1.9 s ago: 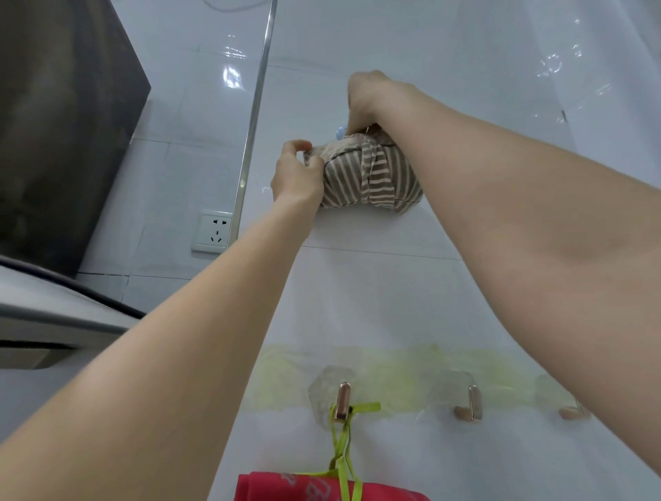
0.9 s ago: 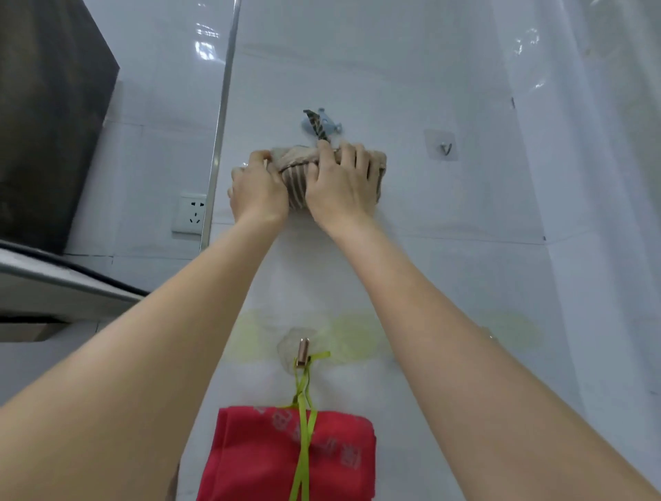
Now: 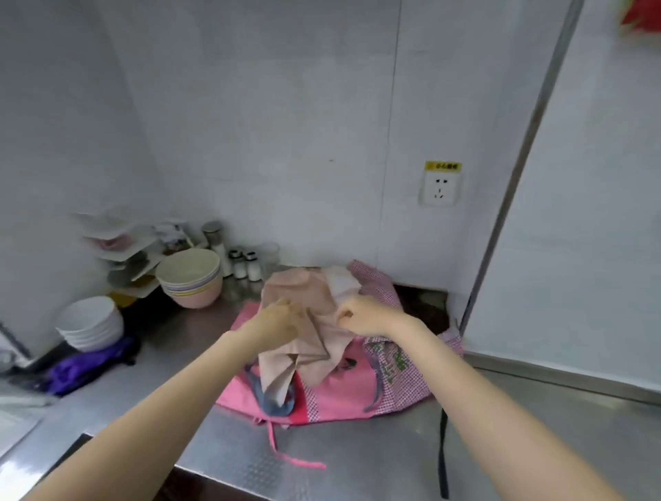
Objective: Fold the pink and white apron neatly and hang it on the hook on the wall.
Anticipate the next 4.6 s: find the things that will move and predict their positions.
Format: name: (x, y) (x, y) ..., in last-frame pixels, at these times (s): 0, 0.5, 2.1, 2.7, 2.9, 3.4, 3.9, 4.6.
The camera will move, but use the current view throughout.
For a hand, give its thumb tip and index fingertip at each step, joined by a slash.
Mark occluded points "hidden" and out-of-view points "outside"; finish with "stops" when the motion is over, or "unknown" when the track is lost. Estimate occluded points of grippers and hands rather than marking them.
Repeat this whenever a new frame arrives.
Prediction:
pale pink and white apron with blue straps: (308, 325) (266, 318) (311, 306) (237, 291) (158, 284) outside (6, 319) (23, 310)
left hand: (291, 325)/(303, 310) (250, 348)/(241, 298) (269, 295)/(270, 290) (182, 210)/(195, 209) (170, 187)/(182, 187) (144, 128)/(121, 140) (164, 87)/(178, 105) (109, 71)/(108, 79)
right hand: (348, 320)/(344, 337) (276, 301)/(277, 307) (310, 288)/(311, 290) (327, 289)/(330, 297) (259, 233)/(270, 251) (137, 189)/(163, 217) (113, 167)/(176, 147) (200, 220)/(229, 214)

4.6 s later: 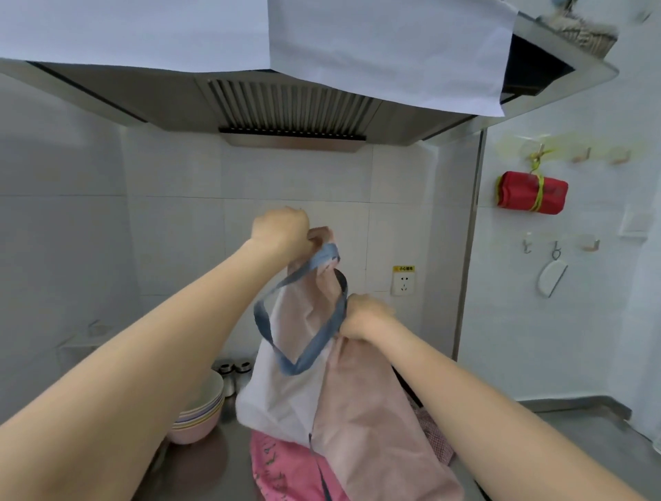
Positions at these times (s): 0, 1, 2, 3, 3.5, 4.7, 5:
pale pink and white apron with blue straps: (336, 387) (349, 377) (337, 336) (307, 354) (287, 360) (330, 362) (341, 385)
left hand: (307, 230)/(291, 232) (373, 349)/(391, 323) (276, 284)/(281, 264) (234, 285)/(239, 282) (190, 262)/(191, 252) (235, 367)/(220, 363) (282, 359)/(288, 360)
right hand: (343, 319)/(349, 313) (374, 256)/(370, 253) (420, 254)/(416, 254) (391, 281)/(387, 277) (354, 252)/(352, 261) (405, 193)/(393, 188) (384, 207)/(369, 203)

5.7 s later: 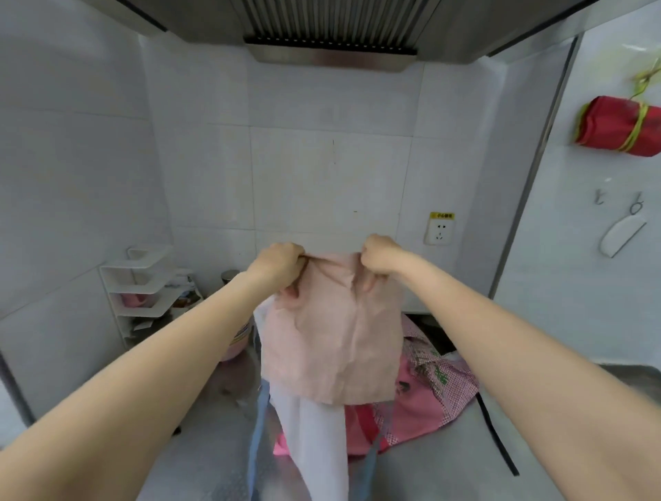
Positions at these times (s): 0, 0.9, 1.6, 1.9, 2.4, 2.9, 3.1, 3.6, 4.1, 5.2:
pale pink and white apron with blue straps: (325, 356) (361, 303) (324, 353) (290, 316) (297, 316) (363, 311) (422, 310) (359, 386) (364, 415) (386, 409)
left hand: (298, 257)/(299, 273) (262, 281)/(256, 295) (317, 267)/(312, 266) (283, 198)/(282, 195) (252, 223)/(246, 215) (309, 226)/(319, 206) (362, 277)/(360, 281) (276, 409)/(273, 424) (278, 421)/(280, 391) (351, 419)/(358, 380)
right hand: (370, 259)/(365, 268) (402, 167)/(394, 161) (379, 280)/(379, 265) (376, 265)/(383, 258) (383, 235)/(379, 231) (478, 196)/(477, 200) (457, 144)/(451, 134) (306, 336)/(292, 319) (349, 382)/(348, 369) (398, 334)/(393, 335)

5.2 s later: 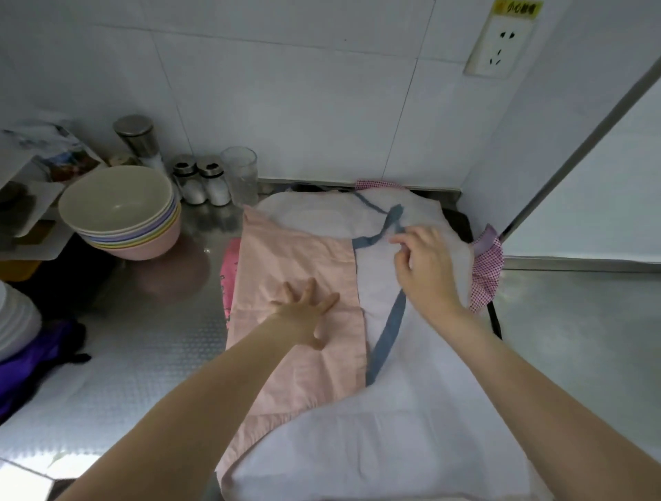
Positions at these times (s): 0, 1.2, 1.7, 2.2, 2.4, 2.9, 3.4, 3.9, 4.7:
pale pink and white apron with blue straps: (372, 341) (359, 358) (341, 331) (345, 310) (346, 308) (335, 338) (346, 328) (340, 336) (336, 354)
left hand: (323, 342)/(336, 290) (188, 493)/(207, 467) (203, 369)/(200, 379) (205, 360)/(203, 360) (206, 360)/(201, 359) (262, 401)/(265, 374) (265, 400)/(261, 365) (118, 301)/(150, 319) (256, 398)/(258, 371)
right hand: (404, 243)/(395, 242) outside/(332, 445) (402, 345)/(389, 332) (309, 359)/(302, 337) (296, 375)/(292, 336) (284, 449)/(291, 369) (350, 427)/(348, 354) (318, 437)/(294, 371) (339, 377)/(347, 365)

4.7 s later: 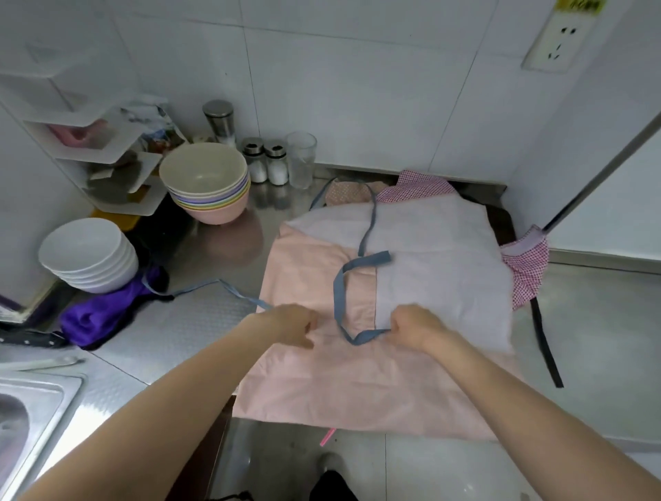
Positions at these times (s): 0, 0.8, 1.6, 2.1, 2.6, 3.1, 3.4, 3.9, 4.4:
pale pink and white apron with blue straps: (382, 315) (388, 309) (395, 311) (389, 353) (395, 351) (388, 354) (376, 338) (387, 345) (381, 338)
left hand: (310, 343)/(311, 323) (373, 240)/(373, 242) (370, 273)/(368, 263) (279, 240)/(271, 257) (341, 256)/(360, 232) (392, 260)/(388, 266) (357, 251)/(358, 251) (398, 260)/(397, 268) (376, 257)/(372, 264)
right hand: (384, 334)/(391, 327) (374, 222)/(380, 197) (413, 202)/(408, 206) (410, 339)/(400, 333) (442, 278)/(433, 261) (477, 272)/(480, 274) (490, 247)/(499, 254) (480, 285)/(491, 278) (492, 254)/(492, 249)

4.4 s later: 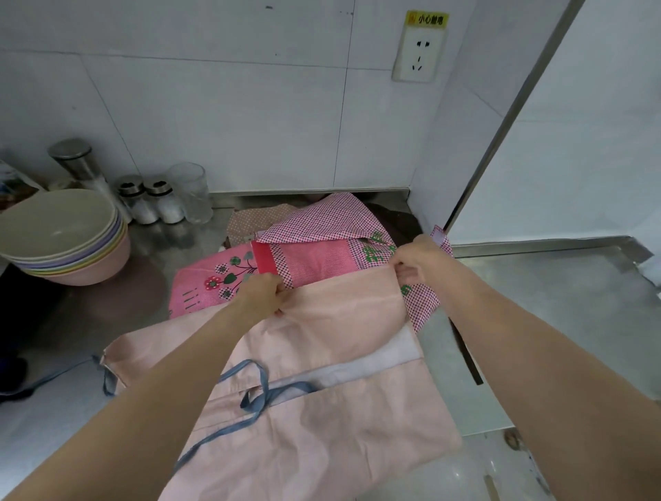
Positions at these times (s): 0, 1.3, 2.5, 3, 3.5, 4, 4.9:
pale pink and white apron with blue straps: (294, 382) (305, 373) (261, 373) (262, 373) (258, 384) (257, 385) (296, 382)
left hand: (279, 291)/(278, 299) (137, 359)/(134, 358) (175, 301)/(176, 321) (171, 312)/(167, 336) (159, 325)/(153, 353) (152, 313)/(170, 336) (139, 336)/(141, 339)
right hand: (391, 268)/(392, 261) (264, 364)/(275, 304) (171, 303)/(170, 306) (164, 298)/(172, 302) (185, 273)/(193, 283) (159, 282)/(175, 293) (265, 358)/(252, 361)

